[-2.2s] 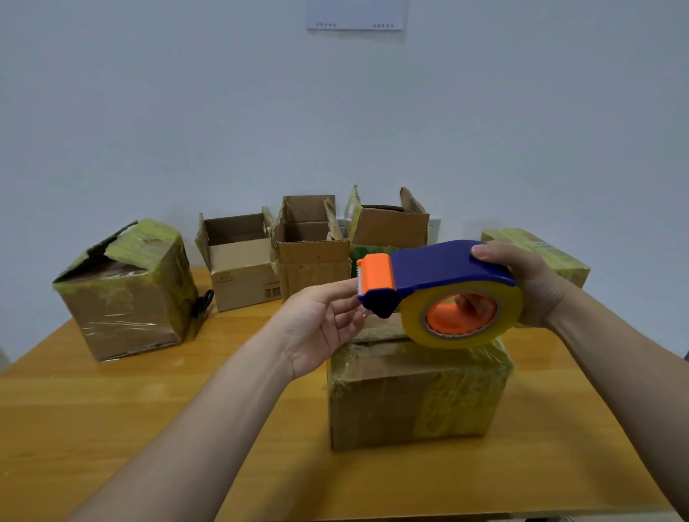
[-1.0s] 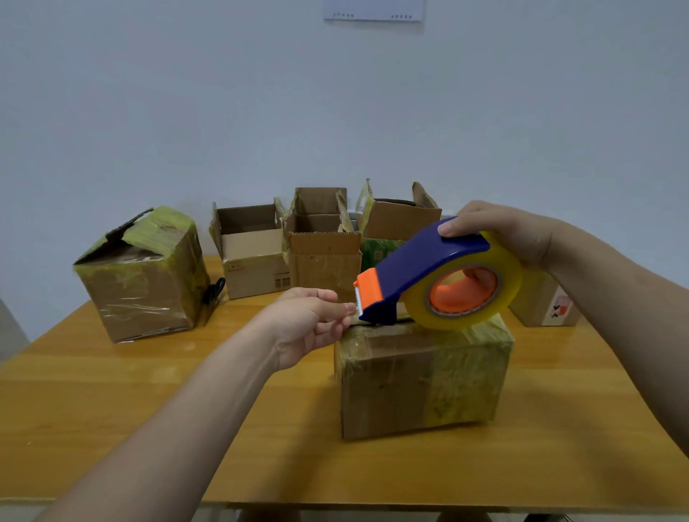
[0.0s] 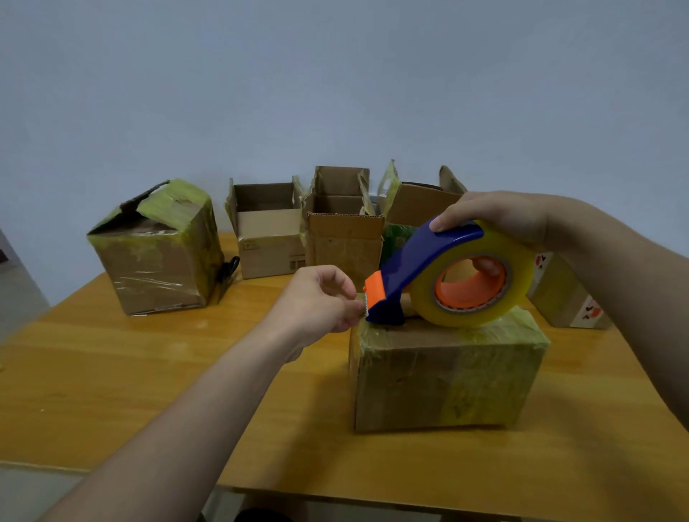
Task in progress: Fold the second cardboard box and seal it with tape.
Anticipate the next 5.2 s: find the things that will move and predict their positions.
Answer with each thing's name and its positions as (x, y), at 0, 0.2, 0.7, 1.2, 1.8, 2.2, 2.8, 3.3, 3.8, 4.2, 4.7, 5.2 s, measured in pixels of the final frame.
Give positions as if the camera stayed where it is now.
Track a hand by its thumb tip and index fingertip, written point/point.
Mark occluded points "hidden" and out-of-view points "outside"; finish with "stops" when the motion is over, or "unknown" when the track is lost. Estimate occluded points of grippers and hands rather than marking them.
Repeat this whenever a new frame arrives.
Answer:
blue and orange tape dispenser with tape roll: (447, 267) (447, 268) (447, 273) (448, 276) (464, 275) (491, 277) (493, 274) (402, 268) (430, 271) (445, 280) (488, 291) (511, 301)
closed cardboard box with yellowish tape: (446, 364) (446, 364) (446, 364) (446, 364) (446, 364) (446, 364) (457, 372) (380, 366) (370, 364) stops
left hand: (359, 304)/(354, 296) (366, 302)/(368, 288) (361, 289)/(384, 282) (358, 312)/(370, 294) (367, 310)/(376, 297) (366, 298)/(375, 292) (402, 300)/(402, 286) (334, 292)/(358, 290) (335, 279)/(350, 288) (359, 282)/(365, 287) (358, 286)/(354, 286) (395, 295)/(395, 288)
right hand: (423, 234)/(426, 250) (421, 224)/(431, 253) (424, 231)/(436, 257) (422, 244)/(426, 261) (453, 243)/(455, 269) (462, 247)/(473, 275) (455, 241)/(469, 267) (369, 220)/(380, 245) (422, 218)/(416, 245) (414, 226)/(421, 259) (475, 242)/(476, 276) (513, 268)/(512, 304)

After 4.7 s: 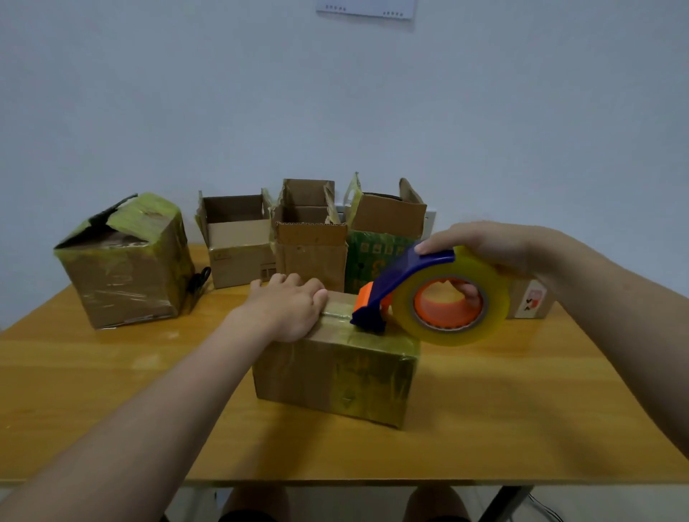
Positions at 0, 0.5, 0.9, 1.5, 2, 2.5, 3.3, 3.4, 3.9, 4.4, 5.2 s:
blue and orange tape dispenser with tape roll: (431, 284) (448, 291) (455, 297) (481, 303) (497, 313) (513, 321) (455, 319) (456, 320) (476, 315) (456, 300) (445, 318)
closed cardboard box with yellowish tape: (336, 354) (337, 355) (335, 353) (333, 354) (335, 351) (339, 353) (302, 353) (301, 352) (297, 351) (295, 353) (292, 357)
left hand: (324, 288)/(321, 288) (357, 293)/(359, 289) (378, 290)/(386, 290) (388, 295)/(378, 292) (397, 296)/(402, 298) (427, 290)/(399, 314) (380, 281)/(379, 305) (391, 285)/(383, 298) (403, 292)/(383, 314) (382, 287)/(375, 315) (386, 293)/(376, 311)
right hand: (417, 243)/(421, 272) (446, 263)/(451, 294) (442, 258)/(445, 290) (466, 265)/(467, 294) (489, 284)/(495, 314) (502, 291)/(510, 322) (445, 283)/(437, 304) (449, 289)/(447, 311) (460, 286)/(464, 308) (406, 265)/(429, 285) (392, 291)/(425, 303)

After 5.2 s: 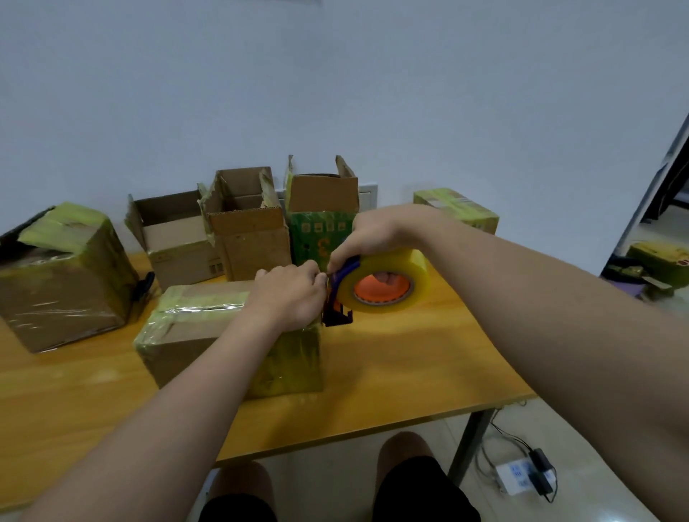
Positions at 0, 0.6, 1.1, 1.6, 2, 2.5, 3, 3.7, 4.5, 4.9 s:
blue and orange tape dispenser with tape roll: (374, 279) (353, 215) (313, 196) (316, 212) (312, 212) (311, 211) (312, 212) (321, 213) (390, 206) (389, 226)
closed cardboard box with yellowish tape: (233, 339) (241, 337) (271, 342) (270, 341) (270, 340) (271, 340) (268, 339) (275, 338) (321, 329) (319, 337)
left hand: (323, 266)/(317, 284) (319, 269)/(306, 259) (316, 282)/(299, 286) (290, 288)/(262, 281) (222, 286)/(237, 279) (226, 288)/(227, 264) (227, 320)/(237, 284) (317, 287)/(308, 263) (386, 334)/(369, 281) (335, 313)/(331, 267)
right hand: (321, 262)/(355, 268) (355, 186)/(348, 218) (310, 188)/(310, 197) (308, 202)/(309, 211) (305, 201)/(308, 208) (305, 202)/(308, 209) (307, 204)/(308, 209) (316, 203)/(315, 208) (404, 177)/(391, 205) (410, 195)/(389, 228)

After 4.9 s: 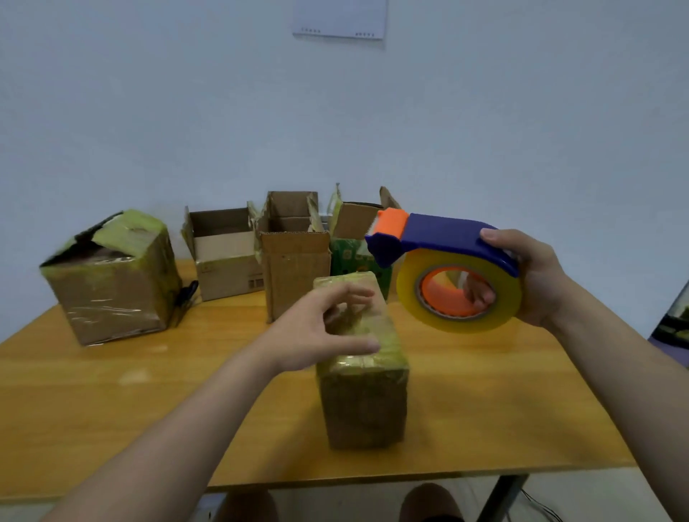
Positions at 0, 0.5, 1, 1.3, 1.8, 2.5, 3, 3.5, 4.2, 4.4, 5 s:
blue and orange tape dispenser with tape roll: (446, 265) (446, 290) (439, 304) (438, 316) (460, 331) (448, 325) (448, 327) (442, 325) (446, 327) (462, 331) (539, 342)
closed cardboard box with yellowish tape: (362, 364) (362, 364) (362, 364) (362, 364) (362, 364) (362, 364) (362, 364) (362, 364) (370, 371) (373, 367) (380, 368)
left hand: (382, 346)/(379, 298) (355, 273)/(368, 301) (347, 301)/(356, 312) (337, 312)/(342, 326) (335, 338)/(332, 357) (326, 359)/(324, 360) (328, 373)/(324, 332) (326, 362)/(304, 333) (369, 288)/(359, 266) (399, 267)/(398, 276) (449, 319)/(421, 286)
right hand: (473, 237)/(444, 266) (482, 251)/(458, 292) (478, 280)/(439, 288) (474, 277)/(447, 306) (459, 294)/(461, 324) (430, 297)/(429, 316) (433, 303)/(424, 318) (418, 307)/(422, 320) (418, 298)/(428, 323) (437, 301)/(443, 327) (533, 311)/(520, 338)

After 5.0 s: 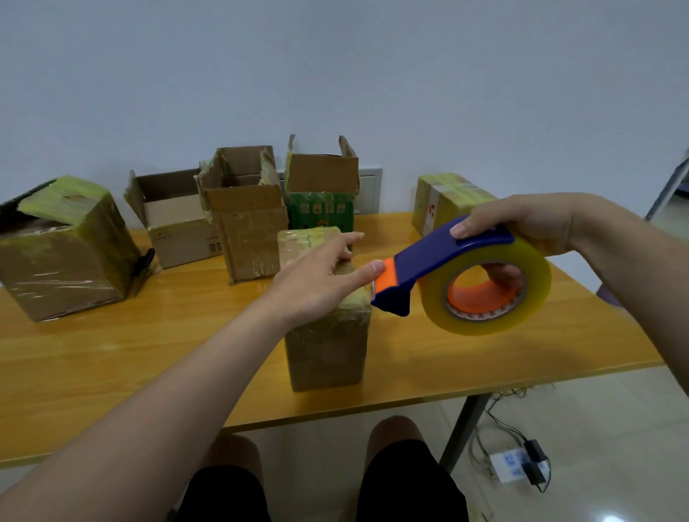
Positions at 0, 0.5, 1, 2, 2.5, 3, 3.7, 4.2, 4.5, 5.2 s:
blue and orange tape dispenser with tape roll: (465, 269) (465, 268) (437, 289) (323, 191) (313, 197) stops
left hand: (385, 256)/(367, 230) (387, 274)/(376, 248) (385, 288)/(387, 251) (329, 278)/(318, 276) (359, 301)/(320, 304) (363, 325)/(318, 300) (289, 307)/(297, 274) (283, 283)/(304, 278) (274, 282)/(305, 279) (291, 272)/(304, 286)
right hand: (457, 238)/(451, 268) (452, 254)/(448, 270) (389, 286)/(413, 289) (319, 181)/(317, 194) (313, 194)/(312, 194) (315, 192)/(309, 207) (319, 192)/(309, 217) (324, 192)/(311, 211) (324, 195)/(311, 209) (323, 194)/(311, 204)

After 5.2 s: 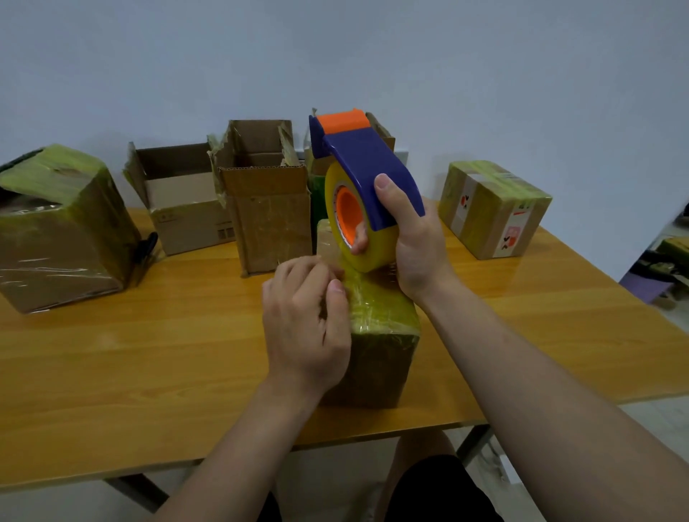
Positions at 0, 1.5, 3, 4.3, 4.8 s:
blue and orange tape dispenser with tape roll: (365, 187) (362, 185) (406, 176) (426, 230) (436, 233)
closed cardboard box with yellowish tape: (366, 321) (346, 326) (356, 330) (341, 334) (341, 334)
left hand: (333, 276)/(344, 292) (333, 256)/(341, 281) (437, 349)/(376, 272) (295, 164)/(329, 197) (317, 230)/(325, 226)
right hand: (376, 181)/(358, 192) (375, 162)/(355, 189) (423, 143)/(403, 161) (465, 177)/(404, 224) (479, 171)/(417, 225)

